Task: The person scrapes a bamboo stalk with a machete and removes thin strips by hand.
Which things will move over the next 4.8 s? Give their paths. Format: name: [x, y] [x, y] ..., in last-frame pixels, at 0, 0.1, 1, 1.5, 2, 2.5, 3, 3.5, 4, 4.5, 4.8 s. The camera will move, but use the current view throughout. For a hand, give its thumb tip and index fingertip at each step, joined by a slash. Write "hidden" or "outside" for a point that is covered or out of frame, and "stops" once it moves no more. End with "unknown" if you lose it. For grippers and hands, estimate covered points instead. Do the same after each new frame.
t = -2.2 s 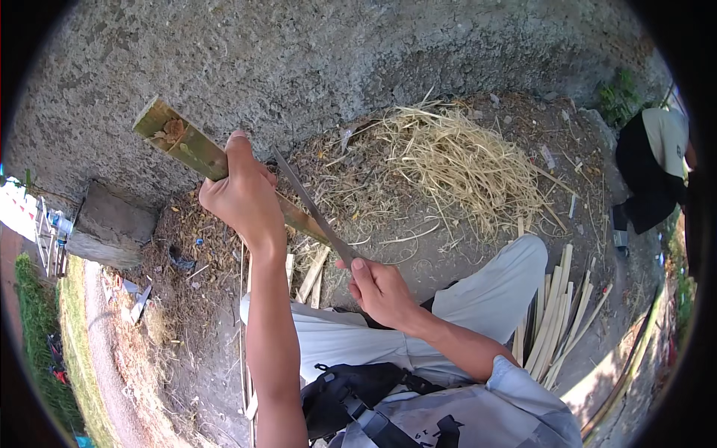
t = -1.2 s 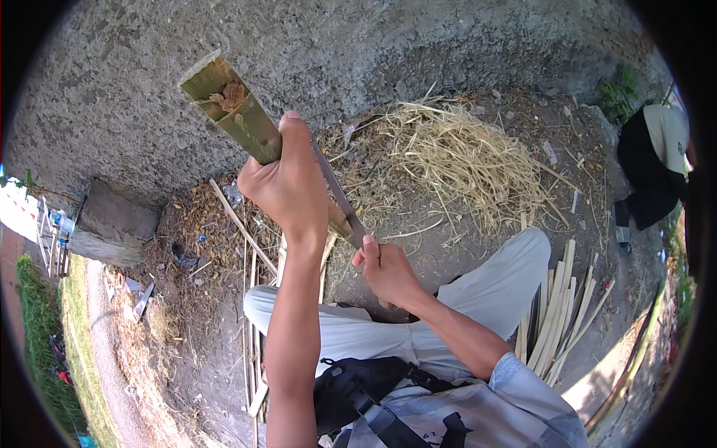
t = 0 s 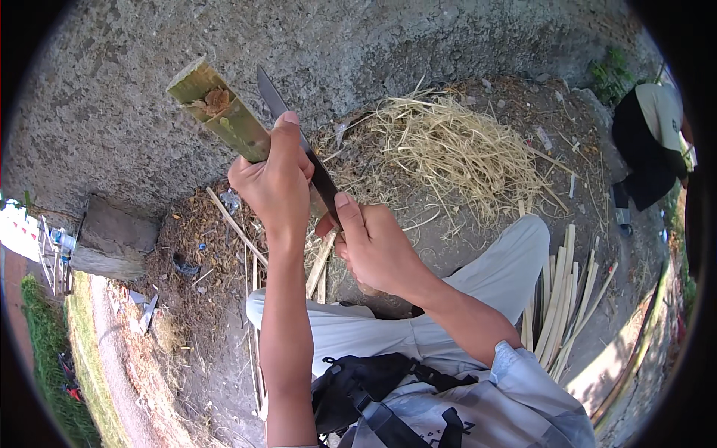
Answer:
split bamboo stalk: [254, 143] [255, 143] [257, 143] [253, 139] [252, 152] [311, 201] [305, 199] [298, 204] [273, 205] [259, 214] [253, 216]
machete with wooden handle: [325, 188] [326, 186] [340, 202] [339, 201] [341, 206] [345, 223] [352, 231] [351, 234] [351, 243] [359, 249] [364, 253]
right hand: [343, 193]/[328, 239] [342, 192]/[328, 238] [353, 212]/[346, 248] [351, 219]/[341, 249] [353, 227]/[346, 255] [359, 248]/[356, 269] [364, 249]/[358, 268] [361, 255]/[358, 269] [363, 261]/[364, 277] [364, 261]/[366, 276] [369, 264]/[372, 278]

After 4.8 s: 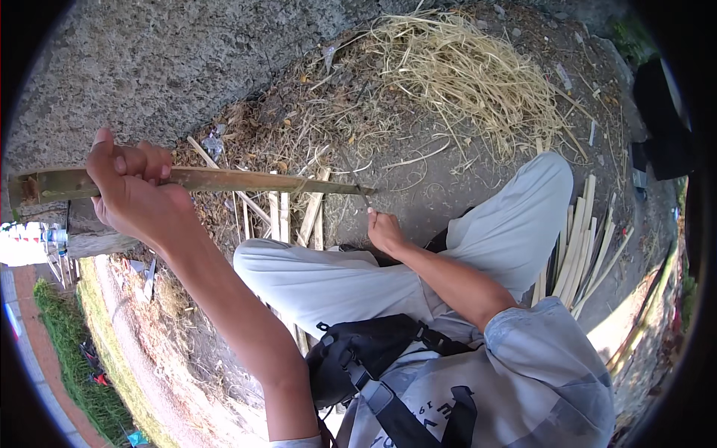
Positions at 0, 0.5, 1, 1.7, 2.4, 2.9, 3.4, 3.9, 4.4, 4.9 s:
machete with wooden handle: [362, 195] [359, 200] [373, 203] [377, 206] [381, 209] [383, 207] [389, 206] [389, 202] [399, 165] [408, 167]
left hand: [102, 128]/[118, 173] [111, 121]/[125, 163] [114, 128]/[126, 167] [111, 139]/[124, 173] [117, 126]/[129, 157] [114, 140]/[127, 176] [117, 138]/[133, 180] [127, 116]/[141, 158] [134, 115]/[143, 159] [120, 122]/[135, 159]
right hand: [368, 208]/[372, 222] [368, 212]/[370, 226] [381, 212]/[384, 226] [382, 221]/[386, 234] [386, 219]/[393, 227] [391, 215]/[397, 232] [391, 216]/[400, 237] [395, 228]/[401, 235] [403, 205]/[404, 203] [410, 198]/[412, 204]

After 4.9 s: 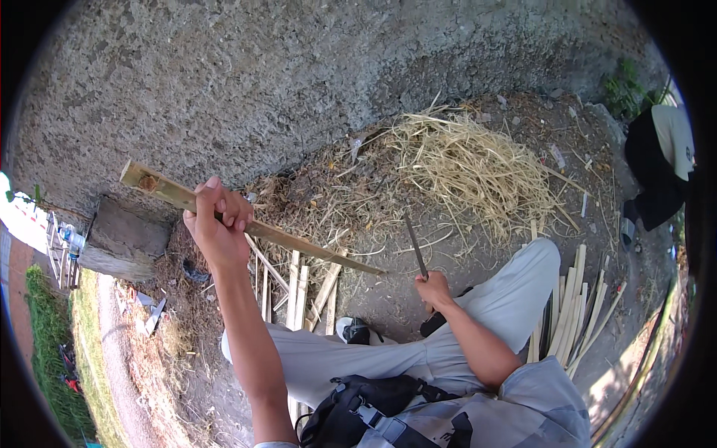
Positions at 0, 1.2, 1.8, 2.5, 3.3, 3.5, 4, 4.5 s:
split bamboo stalk: [267, 232] [232, 236] [242, 235] [248, 213] stops
left hand: [207, 177]/[213, 209] [206, 186]/[207, 186] [173, 200]/[185, 191] [174, 184]/[211, 158] [181, 180]/[224, 170] [183, 180]/[226, 171] [189, 174]/[228, 167] [189, 179]/[227, 161]

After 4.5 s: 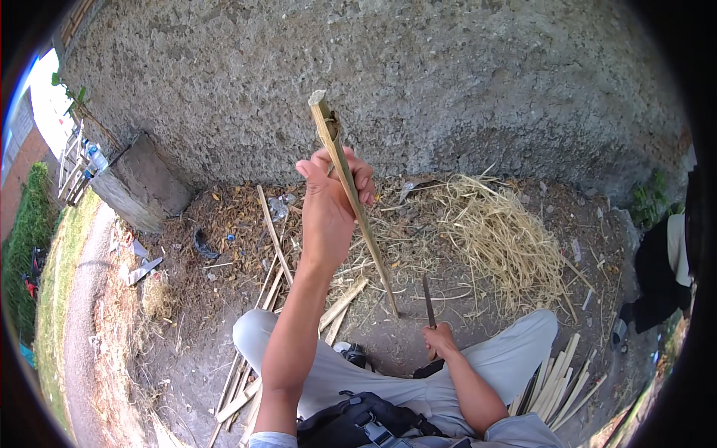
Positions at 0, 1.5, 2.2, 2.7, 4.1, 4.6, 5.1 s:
split bamboo stalk: [357, 208] [349, 198] [390, 203] [398, 209] [412, 204] [405, 200] [408, 199]
machete with wooden handle: [430, 310] [460, 147] [434, 124] [452, 121] [514, 151] [539, 138] [537, 127]
left hand: [314, 153]/[353, 155] [385, 192]/[364, 196] [423, 197]/[398, 185] [414, 202]/[408, 224] [416, 204]/[419, 227] [409, 207]/[412, 225] [412, 203]/[413, 223]
right hand: [424, 327]/[425, 331] [479, 186]/[452, 199] [452, 146]/[438, 182] [488, 128]/[501, 181] [526, 201]/[546, 251] [553, 157]/[567, 236] [549, 148]/[563, 227]

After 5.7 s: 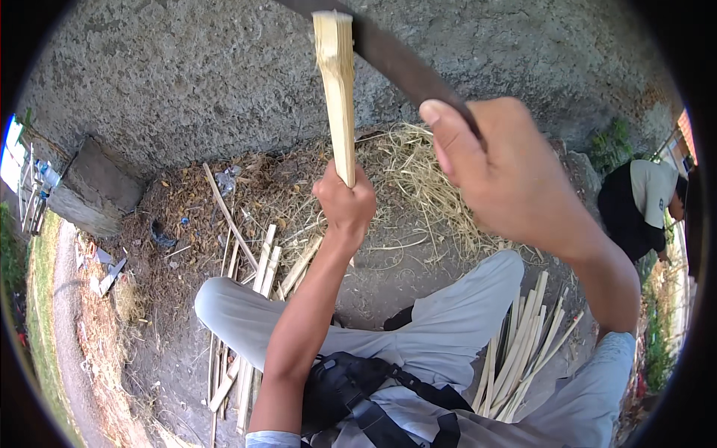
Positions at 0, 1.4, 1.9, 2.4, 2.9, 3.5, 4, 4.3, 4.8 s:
split bamboo stalk: [344, 155] [322, 160] [325, 160] [319, 149] [331, 165] [316, 160] [321, 162] [282, 115] [280, 131]
machete with wooden handle: [417, 81] [370, 41] [370, 38] [358, 106] [366, 18] [372, 13] [373, 24] [349, 69] [353, 41]
left hand: [347, 160]/[351, 179] [339, 161]/[341, 178] [346, 155]/[352, 169] [348, 157]/[348, 176] [345, 154]/[346, 168] [337, 161]/[338, 175] [342, 154]/[345, 164] [332, 154]/[334, 167] [332, 155]/[334, 173]
right hand: [437, 94]/[474, 165] [391, 68]/[405, 127] [378, 86]/[397, 146] [371, 108]/[393, 153] [380, 92]/[383, 114] [377, 89]/[380, 114] [368, 67]/[387, 134] [358, 94]/[379, 151] [363, 82]/[361, 137]

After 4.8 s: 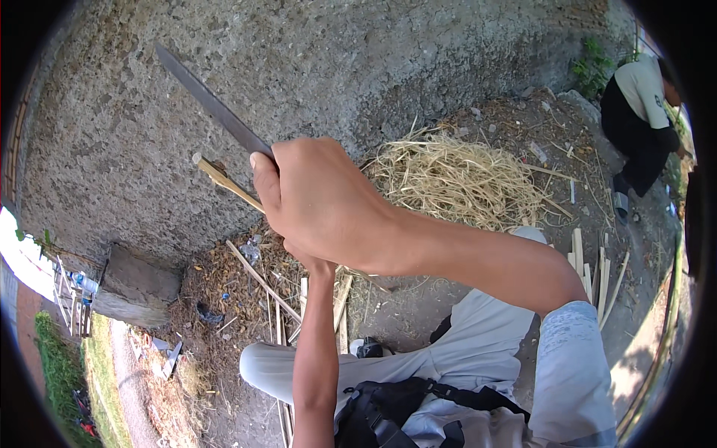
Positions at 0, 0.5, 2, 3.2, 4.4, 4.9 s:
split bamboo stalk: [255, 205] [262, 219] [267, 236] [269, 250] [282, 239] [295, 244]
machete with wooden handle: [241, 133] [243, 139] [423, 209] [418, 270] [425, 269] [388, 272]
left hand: [307, 209]/[317, 223] [297, 212]/[308, 226] [303, 233]/[297, 246] [247, 249]/[275, 240] [255, 203]/[259, 219] [274, 210]/[277, 231]
right hand: [264, 164]/[287, 207] [263, 190]/[288, 213] [424, 231]/[427, 248] [418, 288]/[427, 299] [429, 293]/[439, 289] [395, 290]/[406, 291]

